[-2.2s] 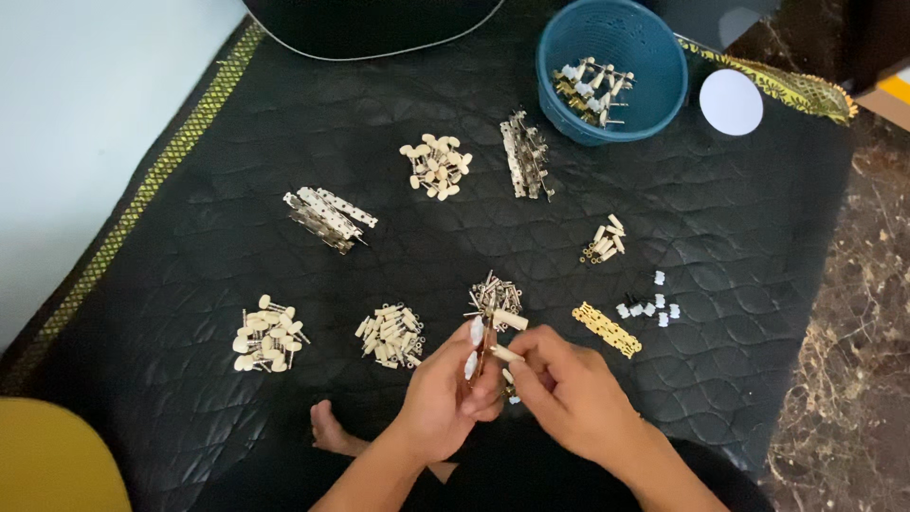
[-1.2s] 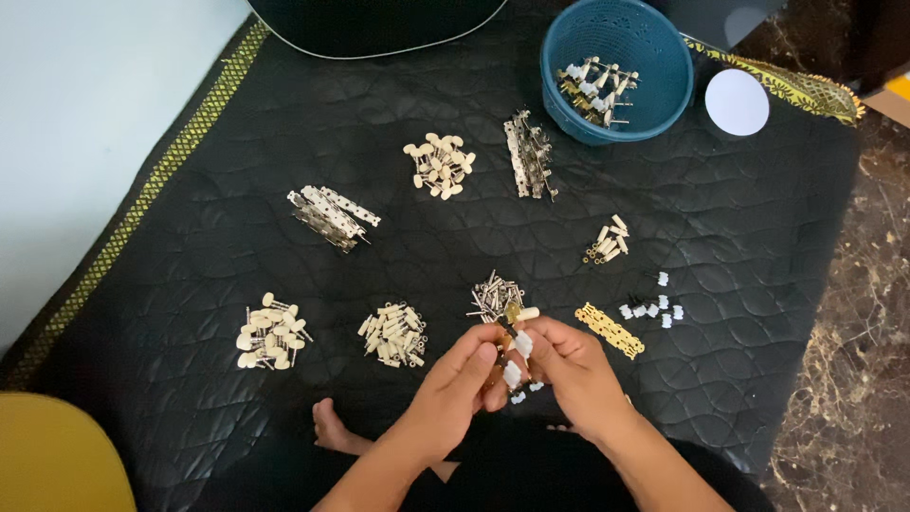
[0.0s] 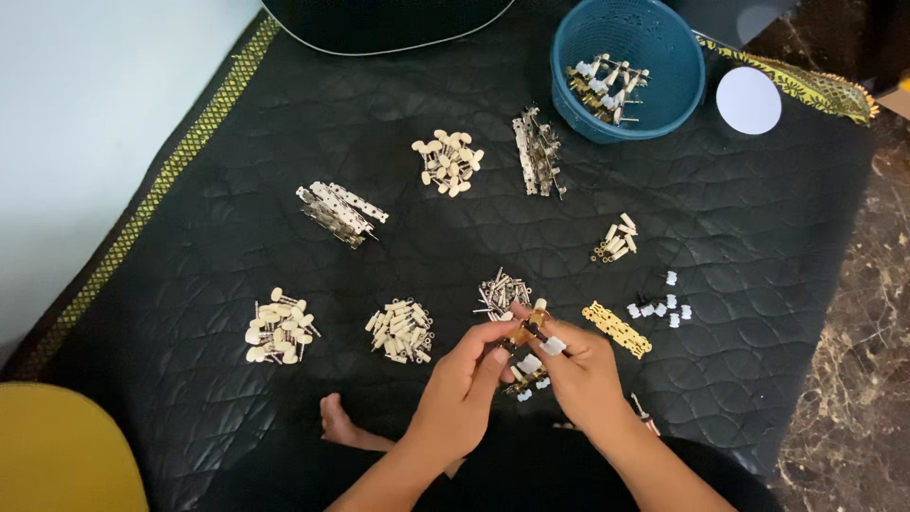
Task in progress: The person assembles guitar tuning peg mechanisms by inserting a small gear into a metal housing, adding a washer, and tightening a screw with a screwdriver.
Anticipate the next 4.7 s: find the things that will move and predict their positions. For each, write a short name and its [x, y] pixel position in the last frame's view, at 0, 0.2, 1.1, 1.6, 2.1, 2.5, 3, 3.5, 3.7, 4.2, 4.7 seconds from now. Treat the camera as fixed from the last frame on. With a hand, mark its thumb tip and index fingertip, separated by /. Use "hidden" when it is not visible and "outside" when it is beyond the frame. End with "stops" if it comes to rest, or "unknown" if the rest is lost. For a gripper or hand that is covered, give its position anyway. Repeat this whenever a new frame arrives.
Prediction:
gold tuning peg assembly with white buttons: [525, 337] [521, 336] [501, 305] [498, 310] [511, 322] [513, 326] stops
small brass gear: hidden hidden hidden [555, 340] [518, 348] [522, 343] [536, 341] [530, 351] [522, 351] hidden hidden
left hand: [499, 352]/[517, 327] [497, 351]/[512, 329] [477, 325]/[493, 301] [474, 324]/[489, 301] [487, 342]/[503, 316] [488, 346]/[506, 323] stops
right hand: [531, 338]/[511, 319] [530, 334]/[513, 310] [550, 342]/[542, 334] [556, 351]/[547, 330] [525, 359]/[518, 342] [527, 352]/[519, 337] [542, 346]/[532, 331] [538, 358]/[531, 342] [529, 359]/[519, 344] [514, 353]/[502, 342] [520, 348]/[503, 335]

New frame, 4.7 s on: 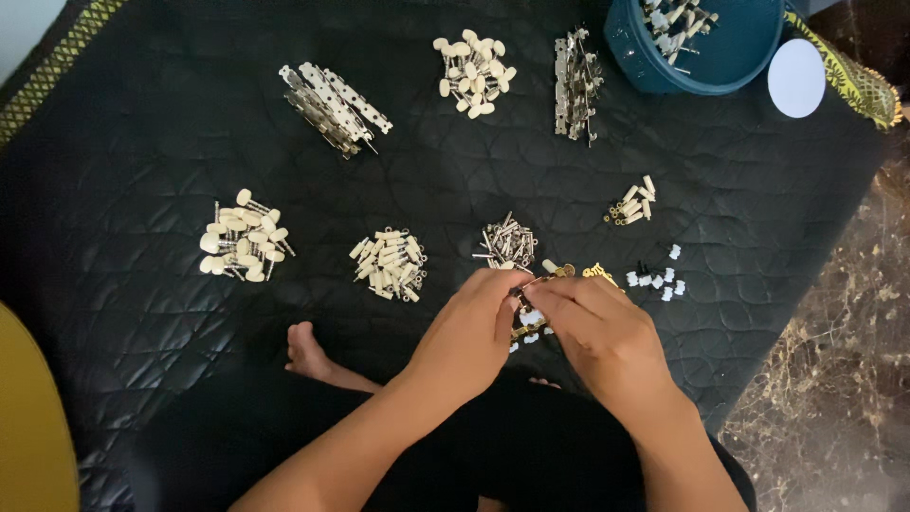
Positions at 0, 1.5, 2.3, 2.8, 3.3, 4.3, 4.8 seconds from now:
gold tuning peg assembly with white buttons: [532, 286] [537, 289] [546, 295] [541, 299] stops
left hand: [509, 301]/[529, 282] [511, 310]/[531, 283] [518, 308]/[541, 288] [515, 311]/[540, 290] [517, 315]/[542, 297] stops
right hand: [545, 307]/[531, 291] [543, 312]/[530, 296] [576, 317]/[570, 304] [580, 315]/[553, 297] [574, 318]/[566, 301] [564, 317]/[545, 300] [558, 320]/[552, 310]

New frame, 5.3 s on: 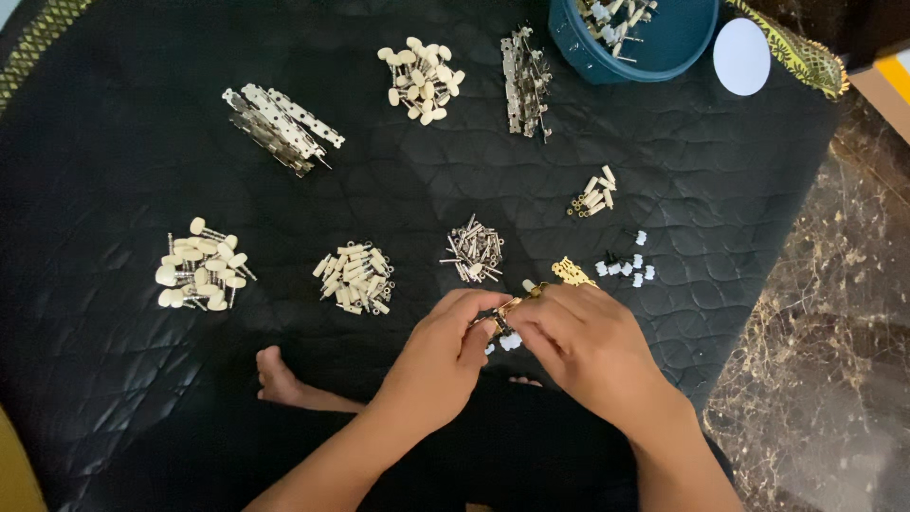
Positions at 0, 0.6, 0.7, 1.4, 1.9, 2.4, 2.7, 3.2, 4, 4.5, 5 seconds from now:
right hand: [523, 316]/[520, 326] [521, 320]/[508, 313] [519, 321]/[509, 316] [517, 327]/[511, 317] [517, 326]/[510, 316] [518, 325]/[513, 319] [521, 320]/[519, 320] [517, 332]/[510, 324] [518, 327]/[521, 335] [517, 323]/[536, 345] [514, 318]/[513, 321]

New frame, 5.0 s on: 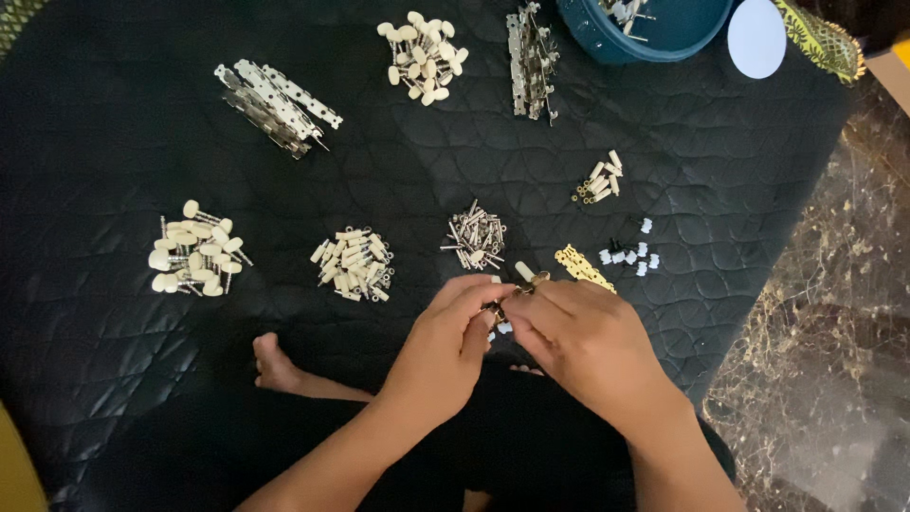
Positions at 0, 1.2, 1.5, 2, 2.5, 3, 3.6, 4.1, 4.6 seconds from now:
left hand: [483, 317]/[512, 291] [489, 316]/[516, 297] [491, 317]/[514, 295] [490, 317]/[514, 296] [490, 319]/[517, 298] [491, 320]/[517, 298] [490, 319]/[519, 298] [492, 321]/[520, 298] [495, 329]/[526, 304]
right hand: [516, 307]/[514, 311] [539, 317]/[527, 305] [561, 315]/[542, 306] [550, 335]/[543, 328] [545, 328]/[530, 319] [539, 329]/[534, 321] [536, 320]/[522, 319] [535, 322]/[514, 313] [526, 323]/[523, 316]

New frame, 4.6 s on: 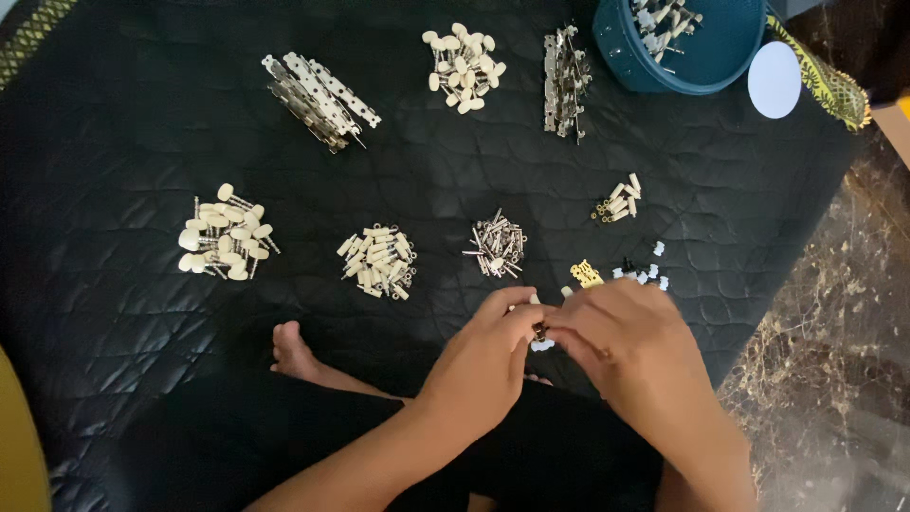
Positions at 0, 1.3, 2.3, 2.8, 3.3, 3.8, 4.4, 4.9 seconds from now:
gold tuning peg assembly with white buttons: [545, 321] [558, 324] [562, 327] [561, 333] stops
right hand: [557, 331]/[556, 323] [559, 339]/[548, 310] [561, 340]/[549, 315] [558, 345]/[554, 335] [563, 346]/[549, 333] [562, 344]/[554, 336] [564, 346]/[553, 333] [562, 351]/[550, 340]

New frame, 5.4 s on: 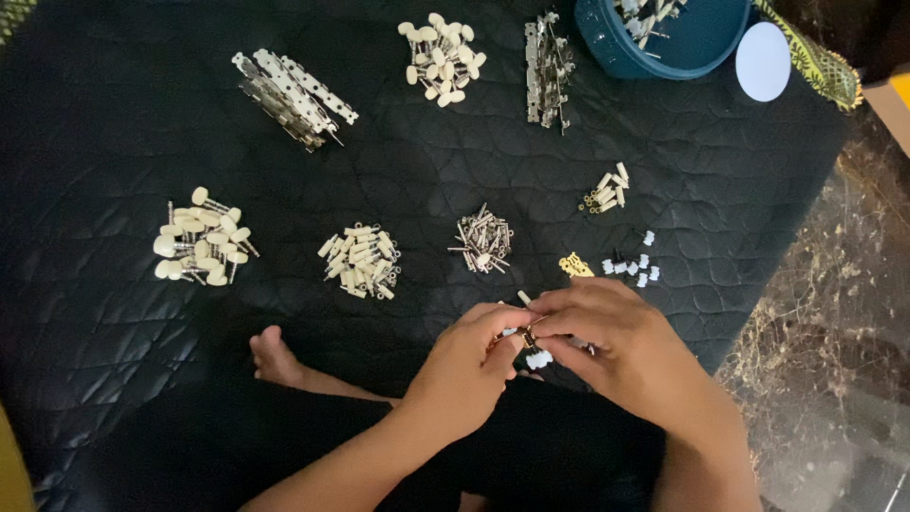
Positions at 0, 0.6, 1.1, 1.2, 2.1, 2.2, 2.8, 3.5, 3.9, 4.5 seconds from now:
screwdriver with stars-and-stripes handle: [602, 385] [602, 385] [602, 385] [602, 385] [697, 419] [658, 420] [609, 388] [605, 387] [597, 382] [594, 389]
right hand: [542, 351]/[531, 335] [538, 343]/[530, 332] [673, 331]/[661, 326] [659, 378]/[646, 382] [703, 465]/[732, 420] [674, 468]/[699, 425] [630, 427]/[637, 397] [626, 424]/[631, 394] [632, 434]/[628, 401] [590, 438]/[627, 407]

